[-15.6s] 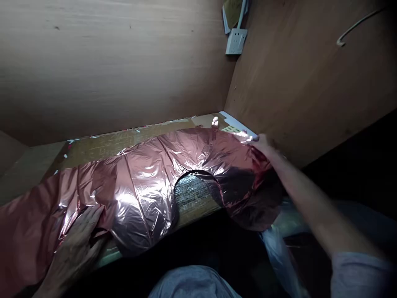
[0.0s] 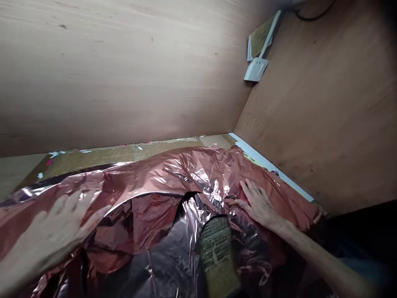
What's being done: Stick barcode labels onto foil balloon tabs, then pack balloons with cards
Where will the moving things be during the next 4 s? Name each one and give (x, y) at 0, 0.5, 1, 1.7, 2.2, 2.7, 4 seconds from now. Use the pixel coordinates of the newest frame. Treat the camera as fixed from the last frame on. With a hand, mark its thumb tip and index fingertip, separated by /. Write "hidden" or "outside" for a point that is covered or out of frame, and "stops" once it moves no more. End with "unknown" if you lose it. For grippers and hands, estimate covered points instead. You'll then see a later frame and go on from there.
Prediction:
rose-gold number 3 foil balloon: (167, 195) (132, 270) (122, 279) outside outside (149, 227) (148, 232)
right hand: (238, 199)/(240, 182) (200, 286)/(186, 249) outside unknown

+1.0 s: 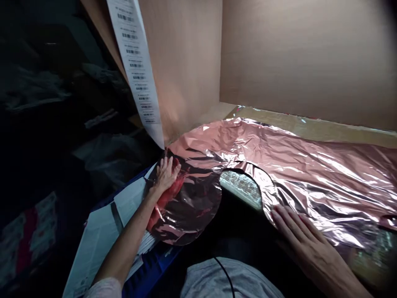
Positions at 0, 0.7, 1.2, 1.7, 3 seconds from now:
rose-gold number 3 foil balloon: (298, 174) (283, 179) (303, 180) (307, 171) (300, 175)
left hand: (178, 166)/(171, 157) (158, 182)/(153, 193) (183, 141)/(173, 149) outside/(392, 180) (246, 132)/(235, 125)
right hand: (290, 236)/(281, 212) (189, 232)/(190, 234) (211, 228)/(209, 226) outside/(391, 206) (279, 233)/(288, 193)

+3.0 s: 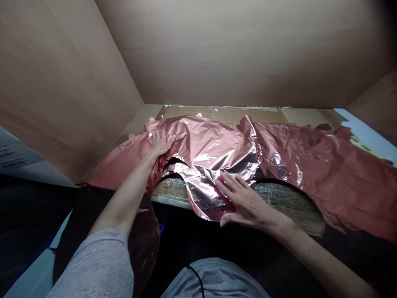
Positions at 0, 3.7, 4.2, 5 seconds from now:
rose-gold number 3 foil balloon: (220, 161) (237, 158) (235, 156) (231, 159)
right hand: (219, 224)/(215, 184) outside outside outside

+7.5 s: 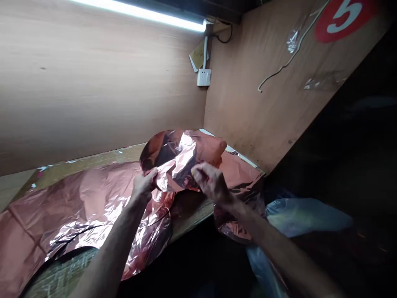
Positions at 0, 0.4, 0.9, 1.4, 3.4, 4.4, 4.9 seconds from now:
rose-gold number 3 foil balloon: (155, 182) (144, 191) (137, 199) (136, 189) (163, 181) (181, 182) (155, 187)
left hand: (163, 167)/(158, 173) (135, 199)/(121, 200) (147, 234)/(139, 212) (155, 211)/(151, 201) (181, 163)/(182, 160) (202, 195)/(191, 177) (171, 226)/(158, 192)

